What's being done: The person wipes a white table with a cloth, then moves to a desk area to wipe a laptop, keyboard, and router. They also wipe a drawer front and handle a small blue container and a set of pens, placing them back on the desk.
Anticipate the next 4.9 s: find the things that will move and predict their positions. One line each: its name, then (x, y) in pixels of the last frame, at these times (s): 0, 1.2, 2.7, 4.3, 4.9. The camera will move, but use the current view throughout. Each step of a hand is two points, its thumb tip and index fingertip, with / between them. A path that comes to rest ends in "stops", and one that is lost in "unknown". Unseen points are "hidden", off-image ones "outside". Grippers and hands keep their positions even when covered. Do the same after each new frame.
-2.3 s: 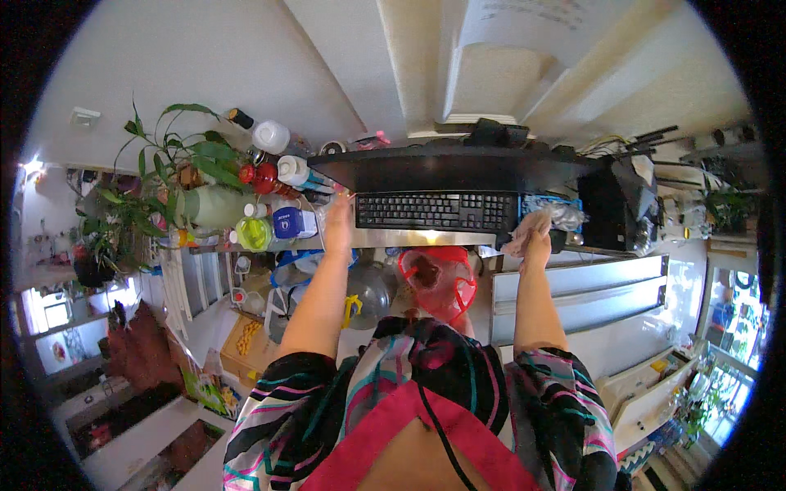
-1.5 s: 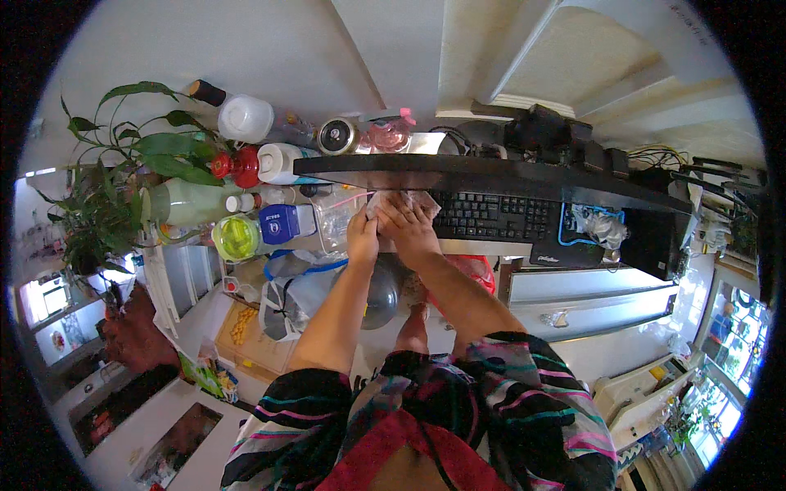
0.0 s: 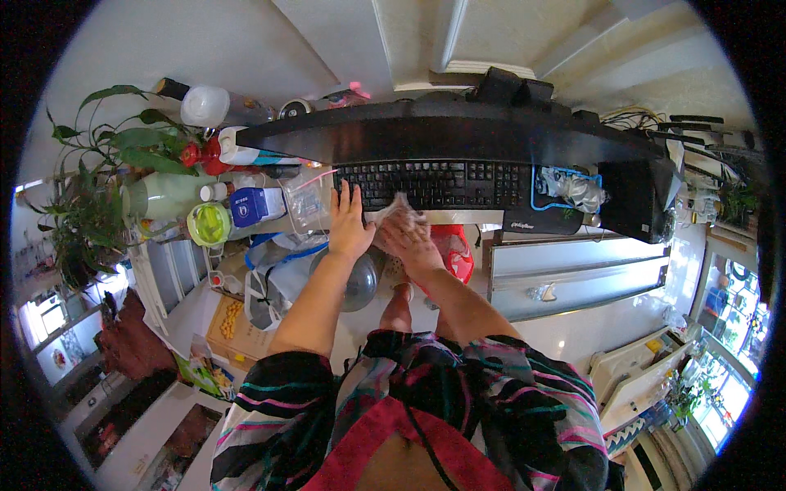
pinkish-beige cloth: (397, 222) (403, 222) (392, 223) (308, 247) (405, 293)
blue-lidded container: (255, 206) (255, 206) (255, 206) (361, 307) (304, 296)
left hand: (371, 223)/(355, 186) (357, 219)/(346, 204) (316, 208)/(303, 207) (386, 346)/(299, 316) (240, 446)/(175, 293)
right hand: (404, 251)/(388, 230) (407, 241)/(392, 226) (407, 240)/(385, 224) (315, 223)/(313, 234) (431, 299)/(327, 220)

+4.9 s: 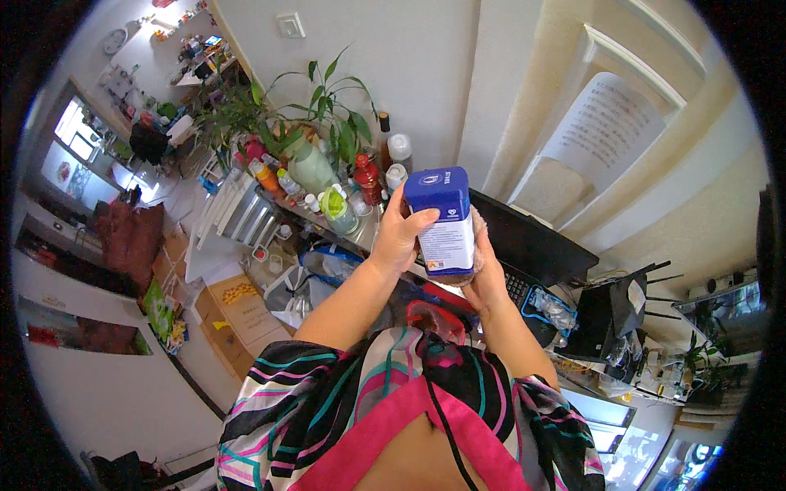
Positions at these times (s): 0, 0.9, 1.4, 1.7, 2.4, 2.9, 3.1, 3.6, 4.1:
pinkish-beige cloth: (475, 233) (509, 219) (482, 221) (452, 262) (525, 293) (557, 313) (497, 292) (437, 294) (434, 296)
blue-lidded container: (442, 221) (471, 217) (440, 211) (431, 206) (514, 302) (537, 317) (488, 306) (375, 241) (374, 214)
left hand: (434, 213)/(430, 181) (477, 260)/(454, 189) (450, 231)/(422, 190) (449, 241)/(411, 193) (493, 325)/(509, 287) (493, 340)/(518, 298) (480, 332)/(496, 289) (393, 263)/(369, 235) (390, 231)/(367, 212)
right hand: (489, 223)/(462, 206) (492, 239)/(508, 199) (488, 221)/(479, 196) (472, 232)/(453, 218) (498, 316)/(538, 289) (533, 336)/(567, 304) (485, 324)/(506, 277) (441, 294)/(445, 283) (436, 291)/(437, 286)

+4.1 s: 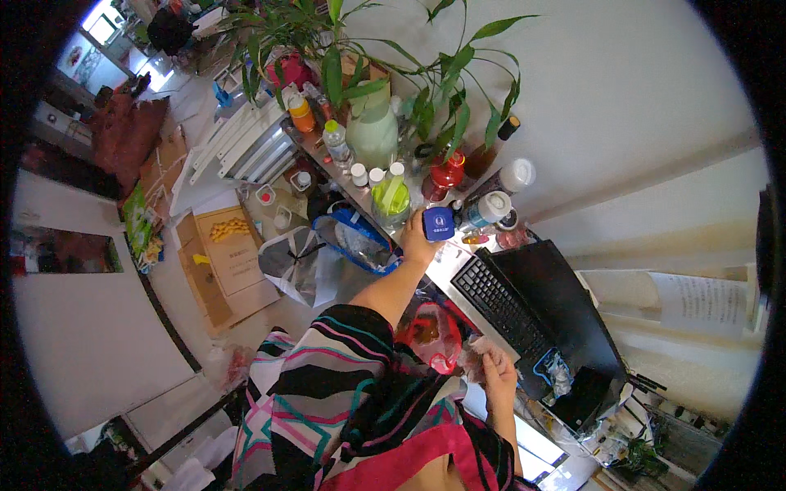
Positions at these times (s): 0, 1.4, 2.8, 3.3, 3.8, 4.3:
pinkish-beige cloth: (480, 358) (464, 361) (413, 397) (433, 402) (394, 392) (451, 402)
left hand: (442, 242)/(423, 209) (460, 362)/(461, 350) (418, 430)/(429, 402) (415, 408)/(428, 388) (424, 429)/(428, 406) (445, 437)/(460, 422)
right hand: (486, 356)/(486, 348) (486, 355)/(468, 337) (446, 392)/(415, 383) (449, 408)/(427, 389) (437, 390)/(410, 375) (469, 398)/(448, 386)

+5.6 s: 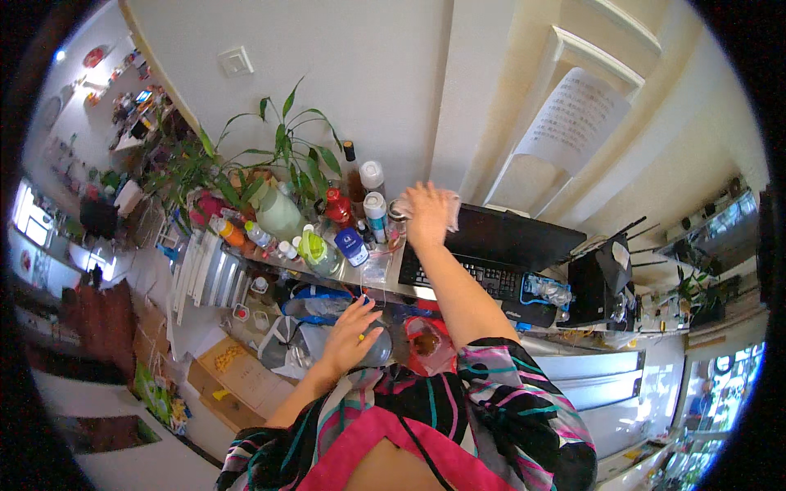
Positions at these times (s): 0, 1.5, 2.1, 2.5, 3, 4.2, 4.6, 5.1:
pinkish-beige cloth: (430, 209) (512, 227) (569, 251) (567, 340) (595, 370) (613, 374) (616, 372) (620, 337)
small clear plastic case: hidden hidden (618, 306) (618, 306) (618, 306) (620, 303) (619, 304) (556, 284)
left hand: (380, 333)/(379, 315) (419, 207)/(424, 196) (415, 207)/(422, 194) (418, 229)/(424, 205) (490, 317)/(498, 304) (615, 304)/(607, 290) (611, 312)/(615, 296) (548, 290)/(549, 275)
right hand: (416, 212)/(411, 191) (511, 238)/(509, 212) (571, 251)/(584, 242) (581, 343)/(578, 330) (609, 376)/(603, 360) (626, 383)/(620, 367) (627, 382)/(622, 368) (632, 344)/(628, 335)

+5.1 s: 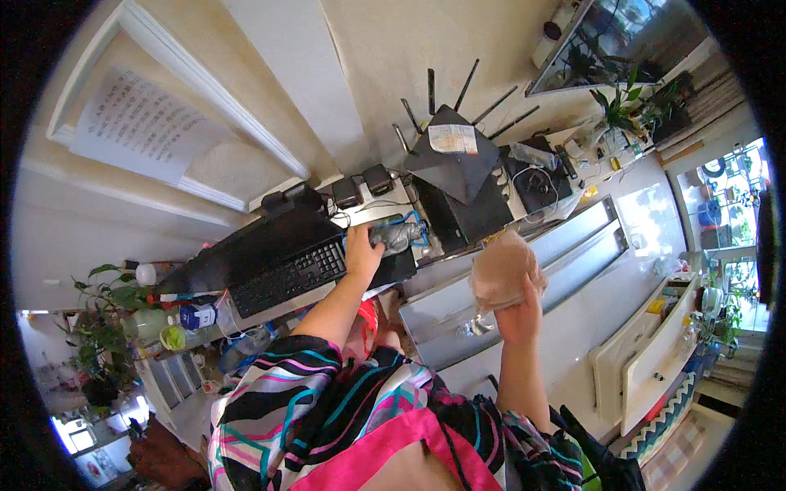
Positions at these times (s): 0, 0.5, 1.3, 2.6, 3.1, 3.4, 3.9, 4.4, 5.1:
pinkish-beige cloth: (505, 271) (483, 162) (448, 149) (438, 164) (446, 174) (456, 206) (480, 155) (474, 150) (450, 126)
left hand: (381, 242)/(371, 225) (422, 160)/(403, 144) (421, 164)/(419, 151) (415, 153)/(418, 152) (452, 186)/(453, 165) (461, 182)/(464, 153) (450, 181)/(460, 153) (446, 186)/(455, 163) (450, 185)/(453, 174)
right hand: (529, 278)/(523, 257) (476, 164)/(485, 148) (437, 171)/(426, 148) (433, 193)/(416, 171) (439, 208)/(428, 185) (457, 219)/(448, 201) (473, 171)/(474, 141) (457, 166)/(462, 135) (444, 141)/(444, 115)

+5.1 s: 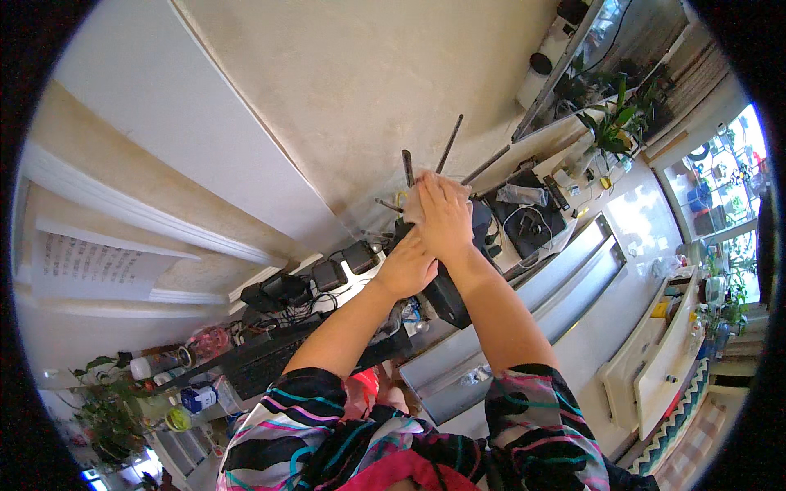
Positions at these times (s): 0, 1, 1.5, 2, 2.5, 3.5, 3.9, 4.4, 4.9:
pinkish-beige cloth: (432, 196) (472, 228) (470, 257) (469, 262) (444, 261) (475, 291) (477, 292) (475, 305) hidden
black router with antennas: (445, 221) (445, 221) (445, 221) (445, 221) (445, 221) (445, 221) (445, 227) (448, 220) (457, 234)
left hand: (439, 264)/(441, 250) (432, 264)/(442, 231) (433, 262)/(444, 230) (434, 259)/(446, 228) (441, 252)/(447, 226) (403, 244)/(381, 231) (410, 227)/(401, 220) (405, 214)/(406, 213) (423, 220)/(423, 222)
right hand: (427, 214)/(425, 184) (458, 246)/(461, 218) (462, 279)/(461, 244) (459, 285)/(455, 250) (406, 287)/(402, 267) (470, 314)/(464, 291) (474, 314)/(467, 287) (472, 329)/(463, 304) (445, 257)/(453, 236)

